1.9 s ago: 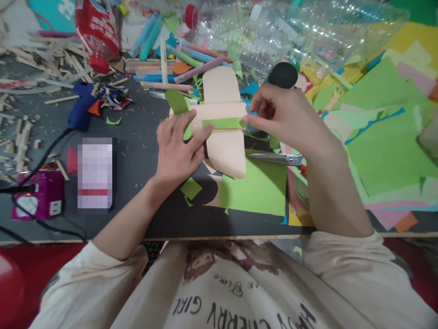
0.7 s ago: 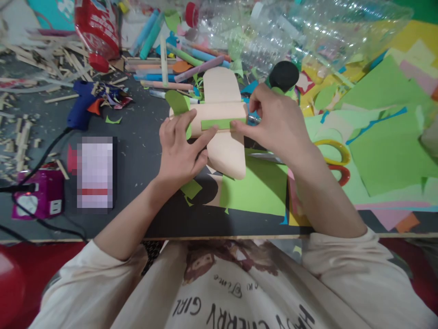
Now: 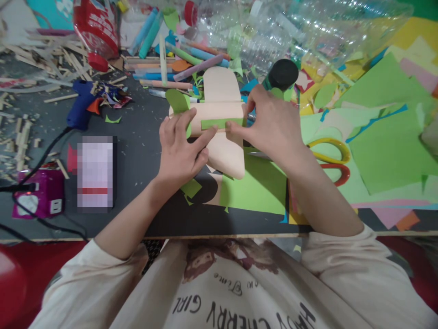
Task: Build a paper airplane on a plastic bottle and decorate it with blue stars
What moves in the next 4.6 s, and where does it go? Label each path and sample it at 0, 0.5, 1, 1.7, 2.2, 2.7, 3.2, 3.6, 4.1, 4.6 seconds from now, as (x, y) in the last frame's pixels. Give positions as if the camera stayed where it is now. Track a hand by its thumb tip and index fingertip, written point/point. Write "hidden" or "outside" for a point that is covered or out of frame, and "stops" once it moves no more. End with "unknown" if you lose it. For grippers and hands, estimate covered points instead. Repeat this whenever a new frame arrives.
left hand: (205, 148)/(214, 128) (203, 148)/(210, 128) (205, 148)/(213, 127) (203, 147)/(205, 126) (216, 154)/(216, 126) (206, 149)/(210, 128) (216, 155)/(217, 128) (204, 146)/(208, 128) (212, 148)/(212, 125) (206, 146)/(206, 126)
right hand: (230, 125)/(242, 113) (229, 123)/(241, 117) (219, 123)/(242, 113) (235, 122)/(247, 116) (223, 123)/(243, 118) (233, 126)/(245, 118) (223, 122)/(242, 119) (230, 122)/(245, 118) (223, 122)/(244, 119) (229, 121)/(246, 119)

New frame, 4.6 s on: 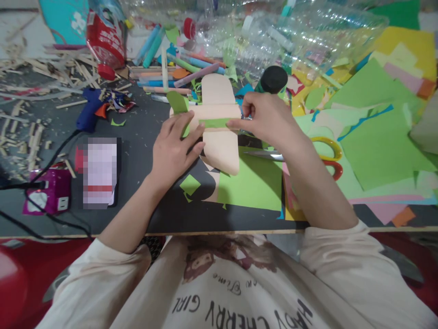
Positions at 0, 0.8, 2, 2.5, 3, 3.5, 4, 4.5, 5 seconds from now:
white marker with blue tip: (167, 98) (167, 98) (167, 98) (147, 85) (147, 4) (258, 151) (254, 146) (261, 143) (276, 150)
small marker cap: hidden hidden hidden hidden outside (248, 146) (243, 145) (248, 145) (249, 145)
left hand: (204, 145)/(204, 127) (196, 141)/(201, 115) (221, 168)/(224, 145) (220, 166)/(223, 144) (219, 163)/(222, 145) (216, 158)/(218, 139) (217, 165)/(225, 149) (212, 164)/(222, 159) (213, 166)/(221, 161)
right hand: (226, 123)/(241, 120) (241, 131)/(238, 110) (270, 150)/(272, 149) (155, 91)/(149, 93) (162, 22)/(168, 15) (251, 151)/(251, 157) (248, 143)/(246, 148) (251, 145)/(250, 141) (270, 135)/(258, 139)

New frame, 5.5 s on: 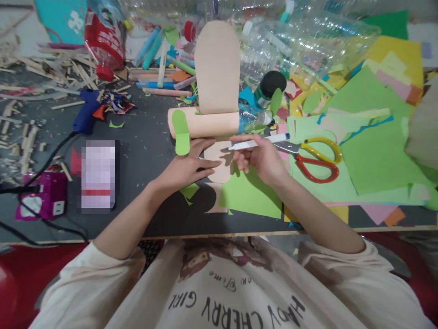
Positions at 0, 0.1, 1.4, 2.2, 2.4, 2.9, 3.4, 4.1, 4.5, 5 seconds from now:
white marker with blue tip: (259, 142) (242, 147) (232, 152) (231, 151) (234, 151) (244, 148) (251, 144) (256, 141) (264, 145) (256, 156)
right hand: (246, 134)/(232, 145) (229, 141)/(220, 148) (218, 153)/(219, 153) (219, 153)/(220, 155) (221, 152)/(223, 155) (230, 148)/(234, 154) (238, 145)/(242, 151) (240, 139)/(246, 148) (245, 137)/(245, 140) (241, 154)/(243, 156)

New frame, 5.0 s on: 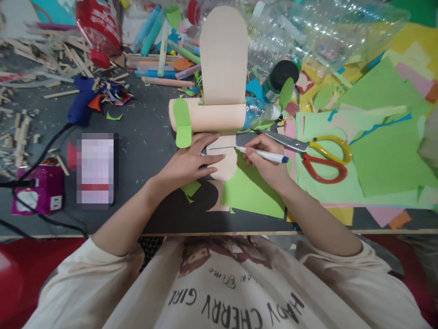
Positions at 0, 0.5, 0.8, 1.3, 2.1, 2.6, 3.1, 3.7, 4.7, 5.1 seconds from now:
white marker with blue tip: (261, 154) (260, 154) (257, 159) (251, 167) (242, 178) (239, 181) (244, 167) (245, 148) (245, 152) (243, 155)
left hand: (216, 167)/(223, 158) (214, 168)/(221, 141) (214, 168)/(222, 140) (215, 169)/(220, 139) (217, 172)/(222, 137) (218, 174)/(222, 137) (218, 176)/(219, 133) stops
right hand: (245, 151)/(247, 153) (243, 152)/(246, 155) (240, 155)/(245, 161) (234, 164)/(237, 169) (223, 173)/(227, 180) (219, 180)/(225, 183) (225, 165)/(226, 167) (232, 148)/(228, 143) (230, 151)/(226, 150) (228, 155)/(224, 156)

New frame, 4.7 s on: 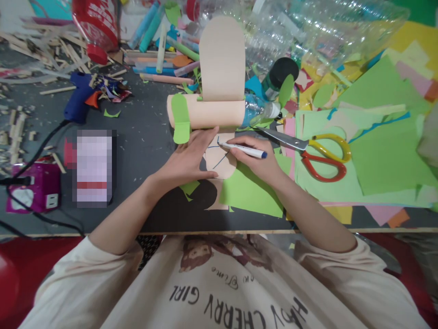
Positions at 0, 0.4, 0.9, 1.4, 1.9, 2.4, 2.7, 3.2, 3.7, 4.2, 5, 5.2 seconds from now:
white marker with blue tip: (244, 150) (242, 154) (241, 160) (239, 167) (250, 149) (246, 144) (245, 144) (248, 147) (251, 150) (254, 151) (256, 155) (256, 155)
right hand: (229, 149)/(225, 148) (227, 153)/(223, 154) (225, 161)/(222, 164) (222, 172)/(221, 174) (232, 149)/(231, 151) (233, 143)/(229, 140) (232, 144)/(228, 141) (233, 145)/(231, 148) (238, 149)/(235, 152) (240, 151)/(237, 157) (242, 157)/(241, 165) (244, 156)/(243, 164)

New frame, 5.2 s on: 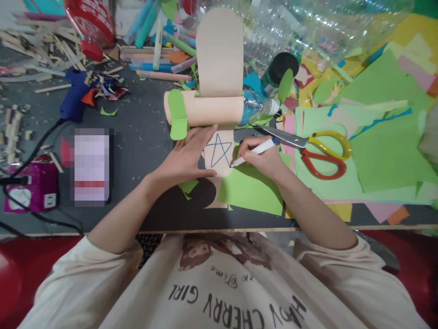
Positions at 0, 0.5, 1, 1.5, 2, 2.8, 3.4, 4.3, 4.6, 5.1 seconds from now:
white marker with blue tip: (255, 153) (235, 152) (232, 154) (237, 155) (247, 159) (256, 158) (257, 141) (246, 141) (245, 143) (247, 139)
right hand: (243, 154)/(242, 162) (223, 153)/(221, 151) (219, 156)/(216, 153) (223, 155)/(222, 158) (233, 159)/(234, 163) (243, 160)/(243, 165) (239, 133)/(238, 141) (229, 138)/(231, 141) (230, 141)/(229, 145) (231, 137)/(231, 141)

